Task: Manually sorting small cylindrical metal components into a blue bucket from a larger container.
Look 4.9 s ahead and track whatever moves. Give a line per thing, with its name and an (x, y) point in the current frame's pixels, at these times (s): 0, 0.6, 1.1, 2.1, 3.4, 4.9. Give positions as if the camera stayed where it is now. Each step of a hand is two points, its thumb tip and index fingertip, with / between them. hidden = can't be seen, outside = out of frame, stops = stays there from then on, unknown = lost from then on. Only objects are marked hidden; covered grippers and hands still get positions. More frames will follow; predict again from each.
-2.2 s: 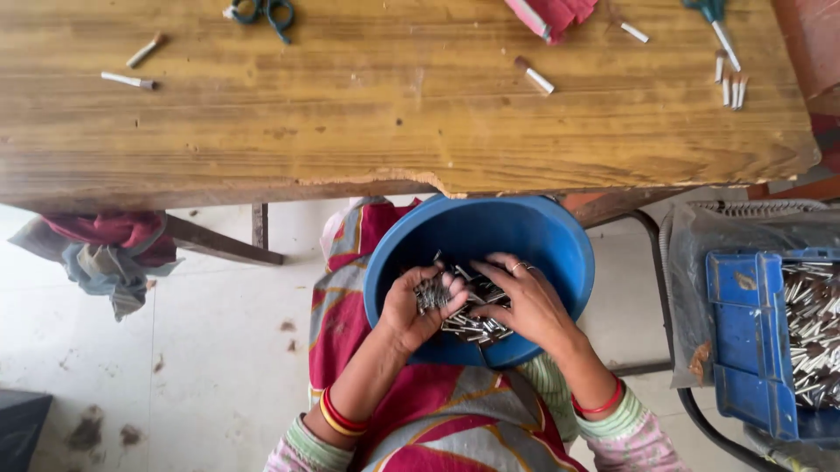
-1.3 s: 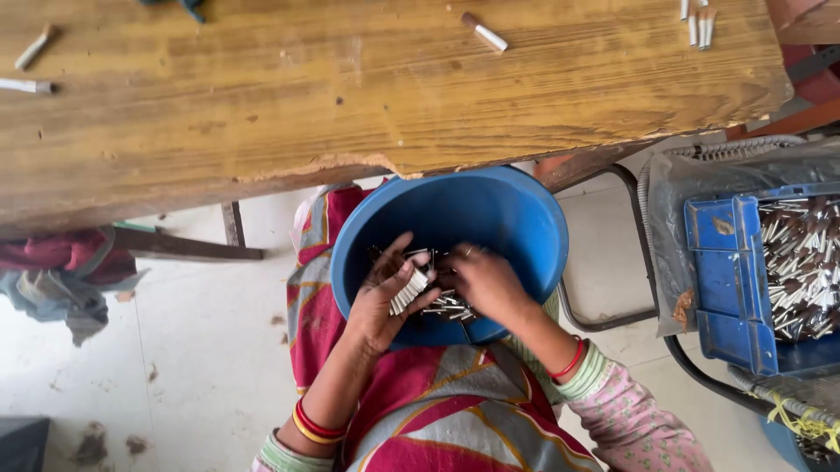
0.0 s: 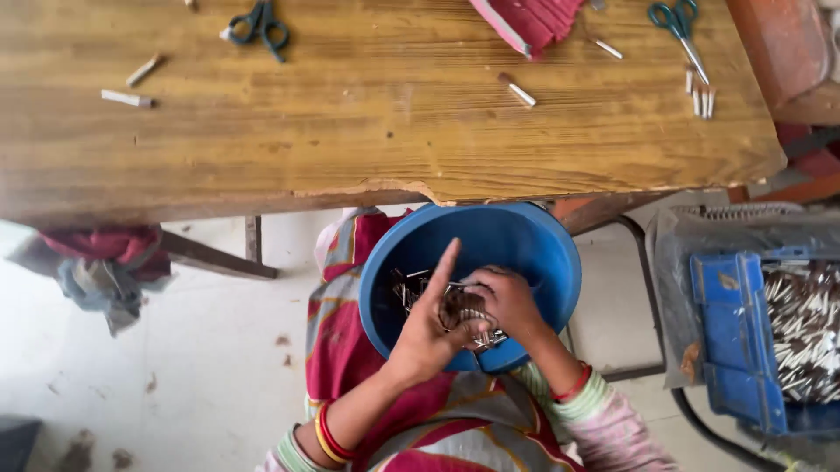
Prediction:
bunch of small metal-ferrule brush heads: (462, 312) (438, 301) (449, 309) (451, 336) (453, 310) (432, 295)
small metal comb: (459, 286) (476, 297) (460, 280) (502, 304) (472, 285) (466, 314)
left hand: (473, 325)/(437, 246) (471, 312)/(425, 237) (468, 321)/(437, 247) (458, 318)/(458, 295) (466, 325)/(440, 252) (463, 312)/(429, 237)
right hand: (478, 294)/(471, 290) (477, 289)/(472, 283) (483, 287)/(478, 282) (434, 361)/(422, 293) (488, 292)/(478, 287) (484, 287)/(478, 285)

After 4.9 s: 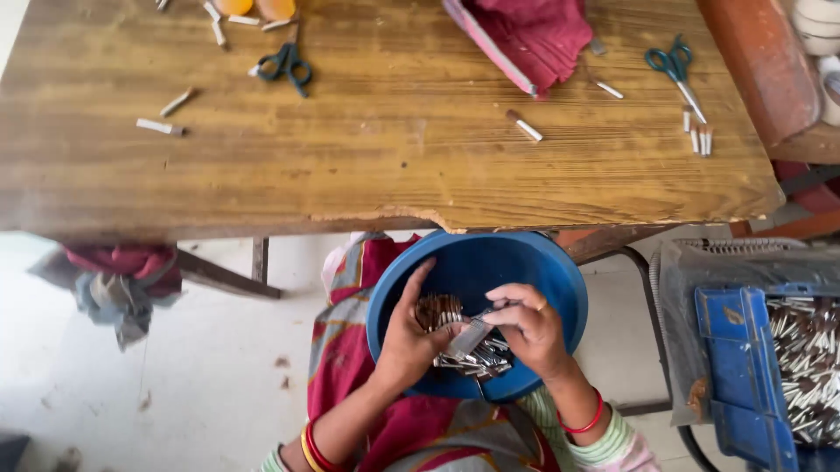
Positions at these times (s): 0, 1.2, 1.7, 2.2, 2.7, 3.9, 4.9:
small metal comb: (472, 333) (462, 281) (482, 312) hidden hidden (454, 312) (452, 333)
left hand: (471, 331)/(439, 256) (467, 327)/(433, 258) (480, 337)/(459, 271) unknown
right hand: (491, 307)/(486, 305) (484, 288)/(478, 282) (475, 313)/(471, 302) outside (439, 347)/(429, 326) (481, 314)/(468, 306) (482, 310)/(470, 304)

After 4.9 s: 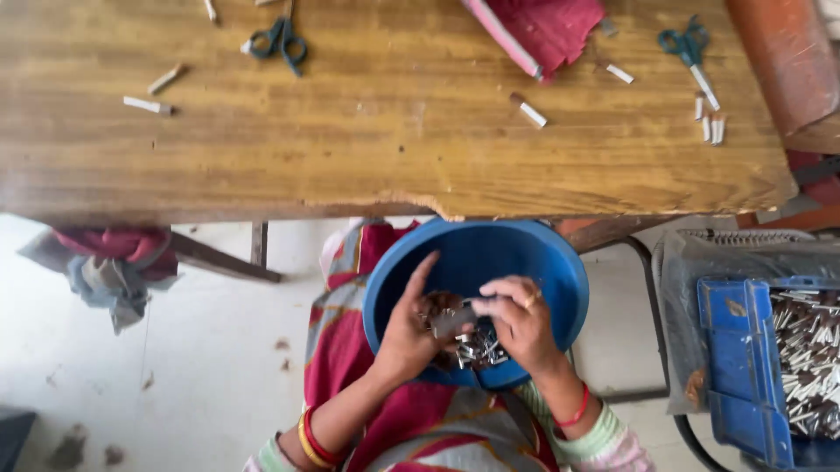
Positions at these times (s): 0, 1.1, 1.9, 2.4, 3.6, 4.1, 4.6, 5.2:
bunch of small metal-ferrule brush heads: (440, 312) (447, 323) (446, 335) (428, 318) (458, 313) (456, 315) (449, 291) hidden
small metal comb: (455, 321) (451, 279) (456, 274) (458, 271) (476, 285) (468, 294) hidden hidden
left hand: (469, 331)/(434, 256) (466, 317)/(461, 292) (454, 317)/(458, 289) (426, 294)/(428, 274) (479, 328)/(446, 249) (472, 328)/(453, 259) (457, 300)/(453, 263) outside
right hand: (486, 299)/(474, 293) (463, 308)/(454, 284) (448, 335)/(449, 291) (473, 296)/(468, 282) (484, 291)/(477, 287) (487, 292)/(478, 288) (480, 296)/(479, 290) (672, 315)/(676, 306)

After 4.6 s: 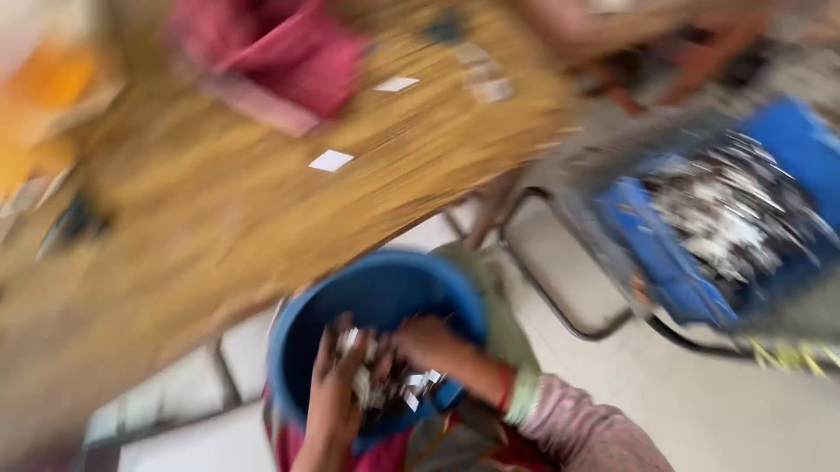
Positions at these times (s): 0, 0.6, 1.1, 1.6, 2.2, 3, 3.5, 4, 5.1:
bunch of small metal-ferrule brush heads: hidden hidden hidden hidden (370, 365) (355, 356) (354, 356) (367, 363) (366, 363)
left hand: (369, 355)/(354, 323) (708, 230)/(666, 180) unknown
right hand: (409, 331)/(406, 326) (569, 250)/(568, 240) (607, 276)/(608, 261) (536, 235)/(535, 213) (366, 387)/(337, 346) (370, 348)/(358, 334) (363, 392)/(325, 348) (367, 403)/(330, 347) (362, 368)/(343, 350)

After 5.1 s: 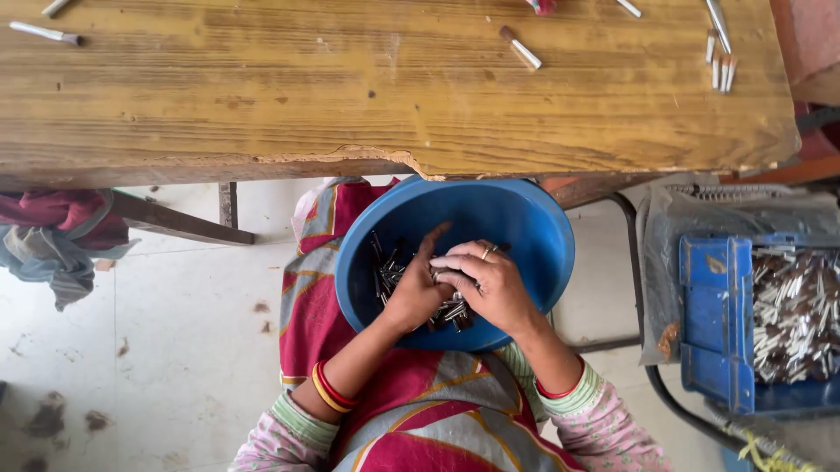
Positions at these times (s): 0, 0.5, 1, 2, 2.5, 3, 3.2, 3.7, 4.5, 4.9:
bunch of small metal-ferrule brush heads: (441, 278) (429, 265) (437, 282) (476, 252) (472, 262) (450, 264) (462, 284) (443, 269) (439, 283) (454, 288)
left hand: (459, 283)/(455, 237) (423, 241)/(431, 234) (441, 297)/(435, 237) (441, 280)/(445, 252) (432, 295)/(448, 267) (439, 283)/(435, 216) (471, 314)/(465, 234) (462, 282)/(429, 214) (457, 288)/(458, 265) (460, 323)/(451, 240)
right hand: (443, 282)/(438, 256) (435, 287)/(440, 260) (435, 309)/(429, 270) (492, 226)/(492, 237) (490, 231)/(487, 239) (464, 249)/(481, 257) (460, 258)/(483, 267) (466, 283)/(448, 269) (429, 328)/(428, 247) (434, 314)/(446, 280)

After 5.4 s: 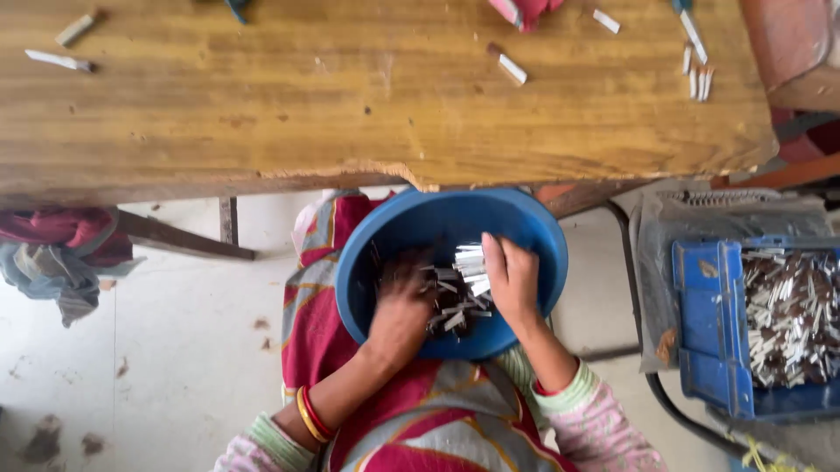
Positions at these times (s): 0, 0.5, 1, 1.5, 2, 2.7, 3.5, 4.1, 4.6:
bunch of small metal-ferrule brush heads: (474, 267) (447, 308) (392, 261) (438, 311) (411, 304) (435, 300) (434, 288) (423, 284) (429, 291)
small metal comb: hidden hidden hidden hidden hidden (453, 262) (445, 261) (456, 285) (452, 264)
left hand: (439, 308)/(443, 280) (462, 336)/(456, 248) (409, 259)/(417, 234) (443, 297)/(442, 264) (411, 277)/(412, 258) (451, 309)/(428, 233) (454, 307)/(423, 224) (450, 295)/(408, 217) (453, 300)/(420, 220)
right hand: (488, 236)/(488, 254) (431, 302)/(454, 303) (445, 298)/(452, 282) (427, 341)/(423, 265) (444, 294)/(441, 283) (471, 273)/(458, 263) (471, 269)/(463, 266) (470, 270)/(466, 267) (473, 264)/(469, 262)

